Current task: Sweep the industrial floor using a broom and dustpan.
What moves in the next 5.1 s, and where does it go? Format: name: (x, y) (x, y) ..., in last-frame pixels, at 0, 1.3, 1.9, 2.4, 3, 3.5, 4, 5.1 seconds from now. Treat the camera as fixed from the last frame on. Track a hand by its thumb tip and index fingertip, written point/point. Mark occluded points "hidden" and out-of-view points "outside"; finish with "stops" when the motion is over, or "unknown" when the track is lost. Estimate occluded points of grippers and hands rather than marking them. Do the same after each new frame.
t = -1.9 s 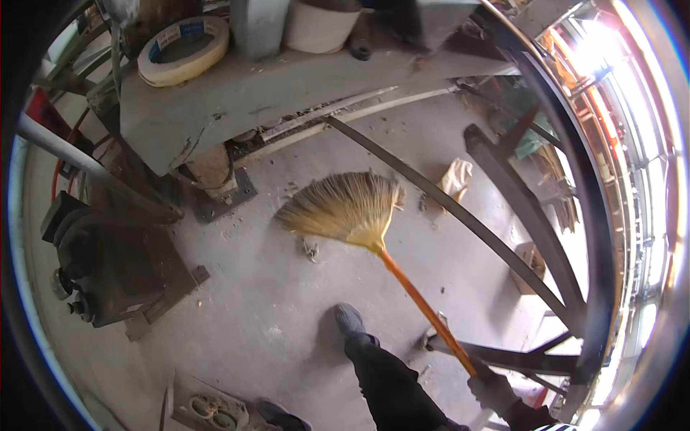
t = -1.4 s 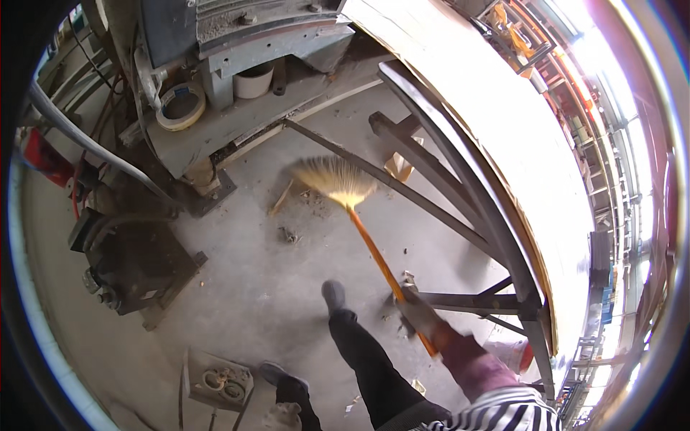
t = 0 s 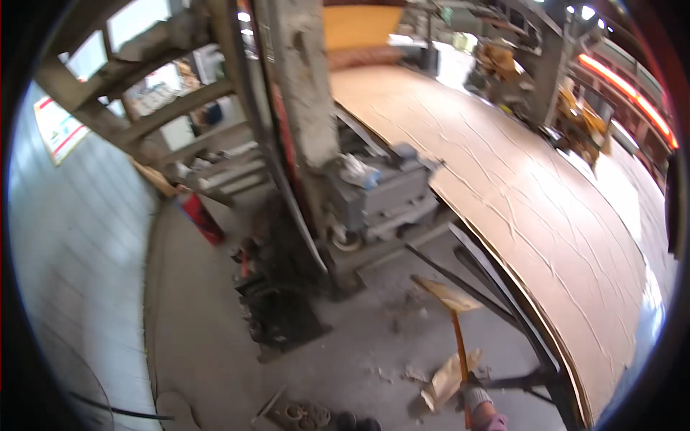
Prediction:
straw broom with orange handle: (455, 316) outside outside outside (400, 357) (403, 328) outside outside
pile of small scraps: (403, 373) (403, 373) (403, 373) (403, 373) (403, 373) (403, 373) outside outside
left hand: outside outside outside outside (371, 410)/(367, 396) (377, 362)/(372, 348) outside (263, 426)/(260, 430)
right hand: (457, 387)/(460, 386) outside outside outside unknown

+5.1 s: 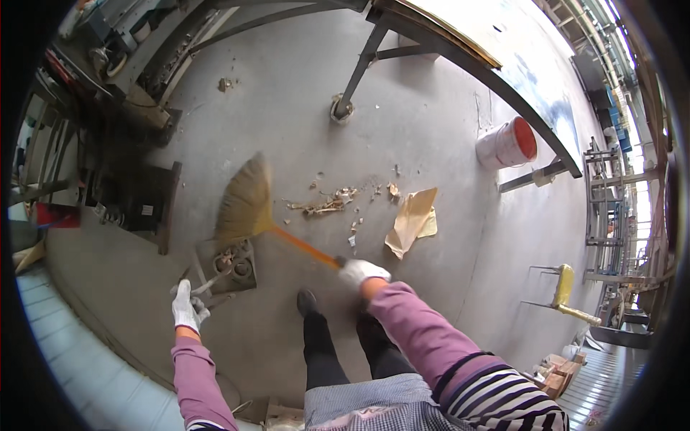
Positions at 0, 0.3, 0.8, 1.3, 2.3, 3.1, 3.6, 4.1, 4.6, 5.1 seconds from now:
straw broom with orange handle: (274, 228) (395, 234) (414, 143) (491, 221) (524, 246) (535, 242) (542, 267) (558, 204) (568, 180) (557, 127)
long-handled metal dustpan: (227, 266) (248, 287) (258, 326) (320, 355) (402, 387) (460, 376) (488, 345) (516, 321) (525, 280) (535, 254)
crumpled brown paper: (411, 222) (411, 222) (411, 222) (437, 229) (503, 225) (505, 229) (505, 229) (522, 209) (531, 178) (531, 178)
pile of small scraps: (332, 201) (402, 190) hidden hidden hidden hidden (551, 225) (534, 192) (530, 154) (530, 154)
left hand: (184, 282)/(189, 291) (193, 325)/(197, 333) (231, 392)/(237, 392) outside outside (514, 413)/(512, 410) (534, 384)/(536, 378) (570, 341)/(564, 343) (575, 300)/(571, 302) (593, 264)/(589, 263)
right hand: (343, 266)/(345, 263) (453, 286)/(452, 280) (458, 185)/(453, 182) (523, 269)/(515, 264) (549, 263)/(543, 260) (556, 253)/(550, 250) (559, 260)/(552, 258) (575, 201)/(571, 198) (584, 182)/(579, 179) (574, 137)/(568, 134)

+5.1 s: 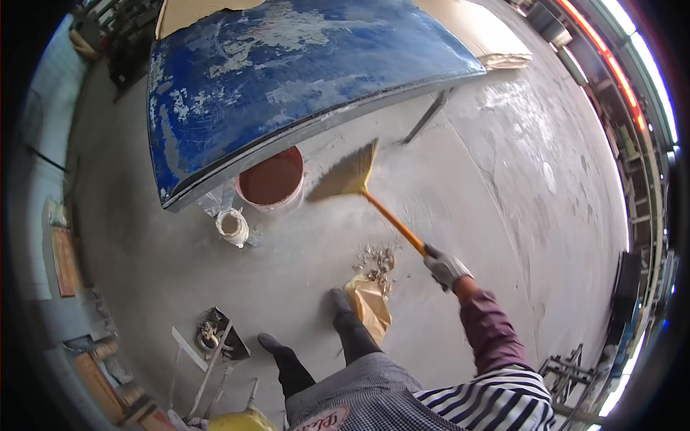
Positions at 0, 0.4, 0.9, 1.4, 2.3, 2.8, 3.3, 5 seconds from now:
straw broom with orange handle: (368, 195) (345, 164) (424, 258) (383, 366) (518, 206) (530, 206) (541, 206) hidden
long-handled metal dustpan: (216, 338) (275, 350) (317, 391) (350, 415) (450, 363) hidden hidden (567, 224)
crumpled brown paper: (370, 307) (370, 307) (370, 307) (370, 307) (486, 198) (470, 193) stops
left hand: (171, 413)/(185, 414) outside outside outside outside unknown
right hand: (427, 258)/(423, 247) (379, 197)/(376, 196) (494, 295)/(488, 282) (429, 345)/(422, 342) (538, 218)/(536, 219) (519, 226)/(519, 223) (561, 234)/(560, 236) (585, 271)/(583, 273)

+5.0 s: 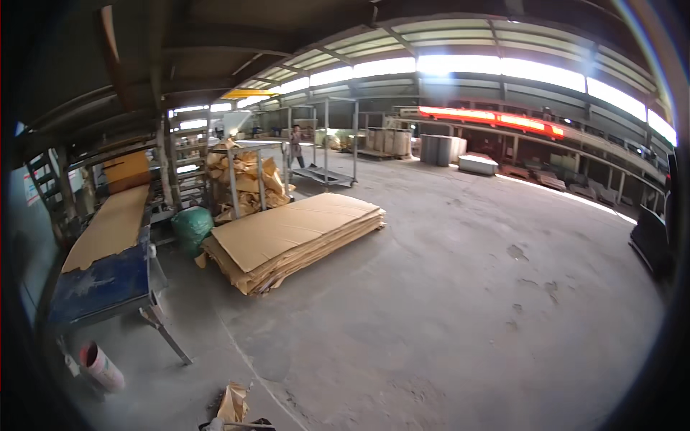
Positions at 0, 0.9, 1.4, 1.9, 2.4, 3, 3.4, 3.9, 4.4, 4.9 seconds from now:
straw broom with orange handle: hidden outside hidden hidden hidden (391, 410) (224, 420) (202, 420) (271, 350) (182, 376)
long-handled metal dustpan: (254, 426) (273, 420) (282, 416) (265, 429) outside outside hidden hidden outside outside
crumpled brown paper: (233, 403) (233, 403) (233, 403) (233, 403) (233, 403) (233, 403) (233, 403) (233, 403) (290, 360) (308, 330)
pile of small scraps: (214, 408) (214, 408) (214, 408) (214, 408) (214, 408) (214, 408) (214, 408) (214, 408) (286, 385) (294, 371)

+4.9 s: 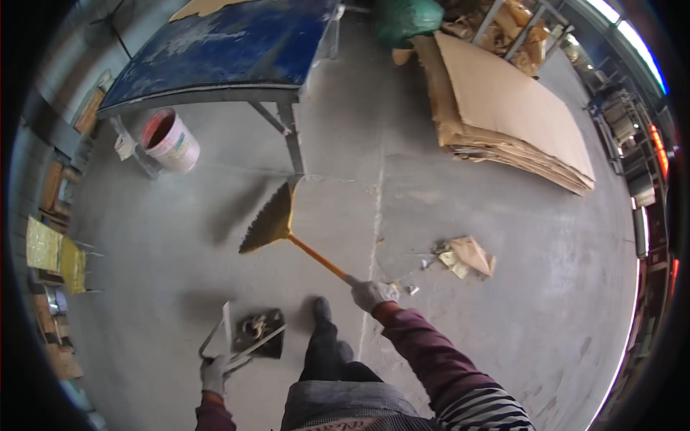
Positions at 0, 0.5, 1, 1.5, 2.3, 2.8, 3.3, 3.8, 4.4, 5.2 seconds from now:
straw broom with orange handle: (293, 239) (415, 224) (442, 158) (329, 78) (363, 21) (399, 12) outside outside outside (393, 8)
long-handled metal dustpan: (257, 333) (280, 260) (285, 255) stops
left hand: (226, 354)/(222, 353) (263, 274)/(259, 272) (261, 261)/(248, 265) (256, 90)/(252, 83) (344, 20)/(343, 17) (346, 19)/(345, 16) outside outside stops
right hand: (366, 288)/(360, 276) (460, 265)/(460, 262) (492, 226)/(492, 236) (374, 96)/(369, 98) (399, 28)/(395, 31) (441, 14)/(439, 16) (382, 7)/(381, 9) (392, 2)/(391, 6) outside (409, 6)/(411, 14)

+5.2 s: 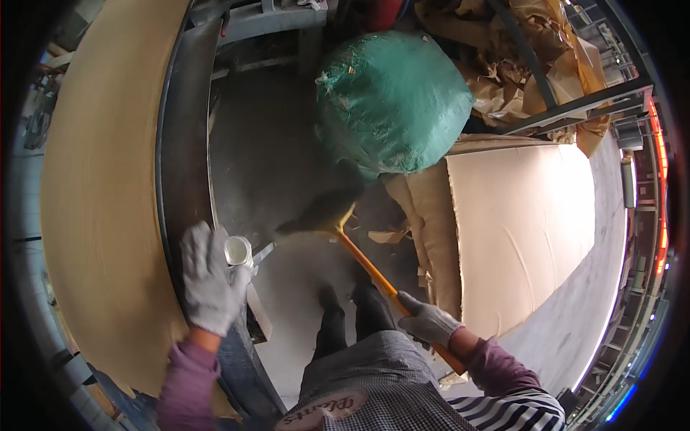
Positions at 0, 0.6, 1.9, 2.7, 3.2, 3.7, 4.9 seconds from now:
straw broom with orange handle: (342, 235) (274, 245) (409, 286) (292, 320) (331, 336) (402, 390) (386, 394)
clear plastic scrap: (246, 266) (246, 266) (246, 266) (287, 297) (319, 318) (367, 393) (386, 398)
left hand: (231, 264)/(214, 231) (219, 299)/(216, 280) (297, 424)/(288, 413) (307, 430)/(302, 424) outside/(302, 425) outside outside
right hand: (395, 318)/(396, 294) (350, 266)/(345, 260) (417, 329)/(418, 317) (328, 353)/(333, 350) (380, 368)/(377, 355) (442, 417)/(442, 405) (419, 402)/(417, 395)

